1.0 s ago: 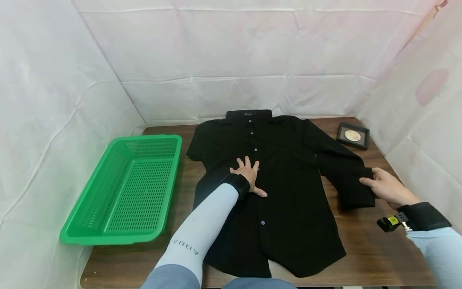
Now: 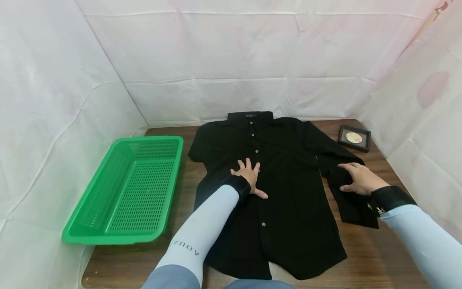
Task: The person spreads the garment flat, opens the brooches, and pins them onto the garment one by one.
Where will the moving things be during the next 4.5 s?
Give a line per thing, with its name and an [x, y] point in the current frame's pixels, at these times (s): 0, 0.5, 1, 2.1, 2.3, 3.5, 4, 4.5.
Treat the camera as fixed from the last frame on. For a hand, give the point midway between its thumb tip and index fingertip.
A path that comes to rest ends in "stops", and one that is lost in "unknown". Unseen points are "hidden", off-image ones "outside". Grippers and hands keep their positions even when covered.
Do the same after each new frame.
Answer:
right hand: [341, 178] [339, 185] [345, 193] [302, 164] [286, 167] unknown

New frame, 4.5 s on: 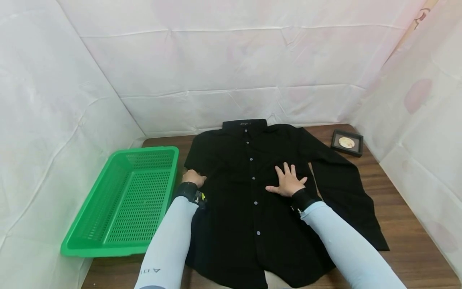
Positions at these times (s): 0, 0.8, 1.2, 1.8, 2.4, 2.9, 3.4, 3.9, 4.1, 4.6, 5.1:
left hand: [200, 180] [195, 172] [189, 162] [178, 150] [176, 137] [176, 136] [193, 143] [229, 172] [233, 175] [200, 169] [199, 175]

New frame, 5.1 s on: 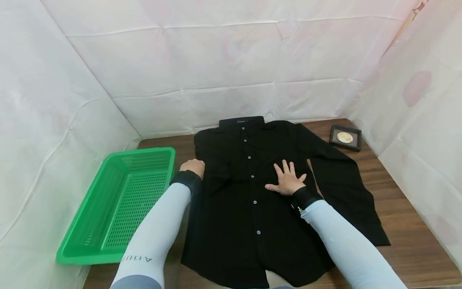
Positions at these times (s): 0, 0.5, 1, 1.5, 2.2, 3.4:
left hand: [197, 176] [198, 174] [194, 173] [198, 178] [192, 153] [99, 117]

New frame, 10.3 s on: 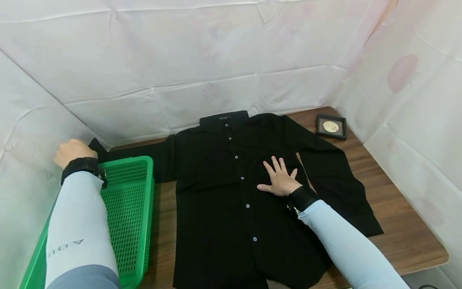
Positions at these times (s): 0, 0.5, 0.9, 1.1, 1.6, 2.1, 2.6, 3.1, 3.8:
left hand: [75, 150] [94, 158] [98, 159] [103, 152] [178, 131] [216, 164] [211, 168] unknown

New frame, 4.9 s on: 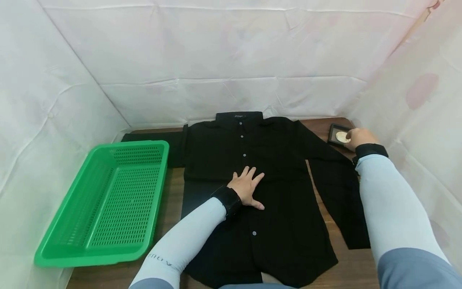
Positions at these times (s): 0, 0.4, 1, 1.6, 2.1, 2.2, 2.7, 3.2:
black display box with gold brooch: [343, 137] [343, 137] [342, 136] [343, 137] [342, 137] [342, 137] [342, 133] [321, 124]
right hand: [348, 140] [348, 142] [346, 147] [347, 147] [346, 146] [346, 146] [342, 142] [324, 135]

